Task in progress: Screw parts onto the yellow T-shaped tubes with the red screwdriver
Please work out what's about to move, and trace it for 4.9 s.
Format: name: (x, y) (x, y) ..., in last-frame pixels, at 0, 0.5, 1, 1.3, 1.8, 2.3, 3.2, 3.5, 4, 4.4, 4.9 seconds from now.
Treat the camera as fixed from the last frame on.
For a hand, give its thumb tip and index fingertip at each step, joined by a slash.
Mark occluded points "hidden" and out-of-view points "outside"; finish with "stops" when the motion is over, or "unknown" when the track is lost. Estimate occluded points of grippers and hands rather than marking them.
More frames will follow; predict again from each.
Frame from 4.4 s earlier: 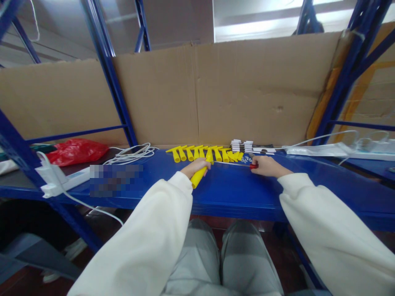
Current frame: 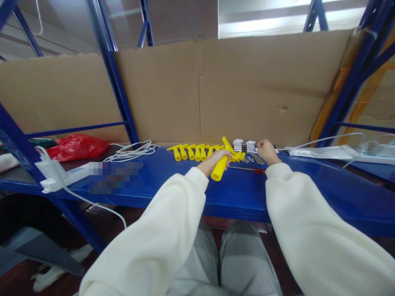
yellow T-shaped tube: (222, 162) (225, 159) (227, 156) (204, 155) (202, 166) (202, 171) stops
red-handled screwdriver: (254, 170) (254, 170) (254, 170) (254, 170) (254, 170) (254, 170) (250, 159) stops
right hand: (258, 148)/(255, 146) (259, 150)/(257, 146) (250, 161)/(243, 162) (247, 164)/(240, 166) (249, 160)/(244, 163) (252, 173)/(255, 171) (247, 165)/(253, 162) (247, 165)/(252, 162) (250, 161)/(254, 159) stops

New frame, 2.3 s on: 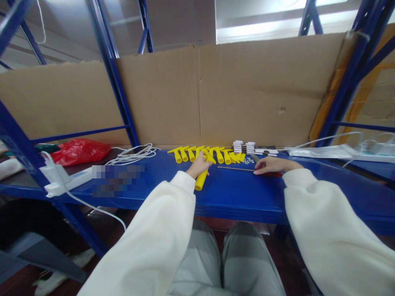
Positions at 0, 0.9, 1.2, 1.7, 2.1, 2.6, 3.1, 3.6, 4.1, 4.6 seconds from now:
red-handled screwdriver: (254, 171) (250, 160) (250, 160) (250, 159) (251, 159) (250, 161) stops
right hand: (252, 174)/(255, 172) (247, 166)/(253, 163) (247, 166)/(252, 163) (250, 162)/(254, 160) (253, 161)/(254, 162) (253, 163)/(254, 162) (252, 166)/(255, 165) stops

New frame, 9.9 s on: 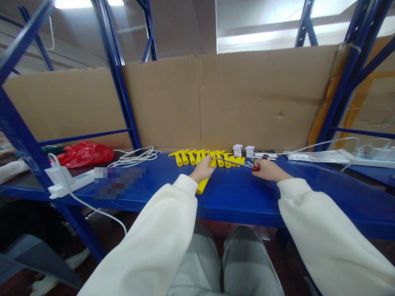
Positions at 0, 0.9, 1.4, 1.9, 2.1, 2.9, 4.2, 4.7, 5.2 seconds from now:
yellow T-shaped tube: (206, 176) (205, 177) (205, 176) (206, 177) (206, 177) (204, 173) (204, 169) (202, 168) (217, 166)
red-handled screwdriver: (251, 168) (246, 175) (238, 172) stops
left hand: (215, 166)/(215, 158) (215, 166)/(215, 158) (215, 165)/(217, 156) (217, 166)/(217, 156) (216, 167)/(218, 158) (212, 163)/(210, 154) (211, 158)/(207, 151) (210, 156)/(206, 152) (223, 153)/(223, 153)
right hand: (254, 171)/(254, 170) (245, 180)/(250, 177) (220, 158)/(219, 159) (217, 157)/(218, 158) (216, 157)/(219, 158) (238, 151)/(238, 153) (253, 162)/(245, 163) (254, 166)/(244, 166) (251, 161)/(246, 159)

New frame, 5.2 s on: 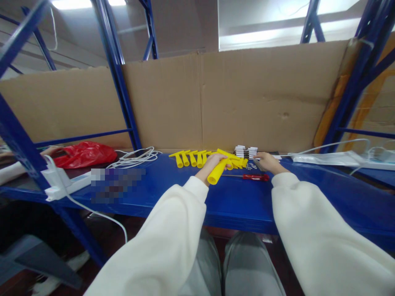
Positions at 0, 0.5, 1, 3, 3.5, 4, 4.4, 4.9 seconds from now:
yellow T-shaped tube: (219, 168) (251, 166) (230, 158) (214, 166) stops
left hand: (225, 154)/(225, 154) (255, 161)/(257, 158) (236, 148)/(235, 142) (216, 167)/(232, 162) stops
right hand: (255, 162)/(249, 160) (271, 155)/(262, 154) (256, 162)/(251, 164) (263, 164)/(264, 161) (258, 162)/(264, 161) (255, 162)/(264, 162) (257, 167)/(263, 165) (249, 156)/(252, 154)

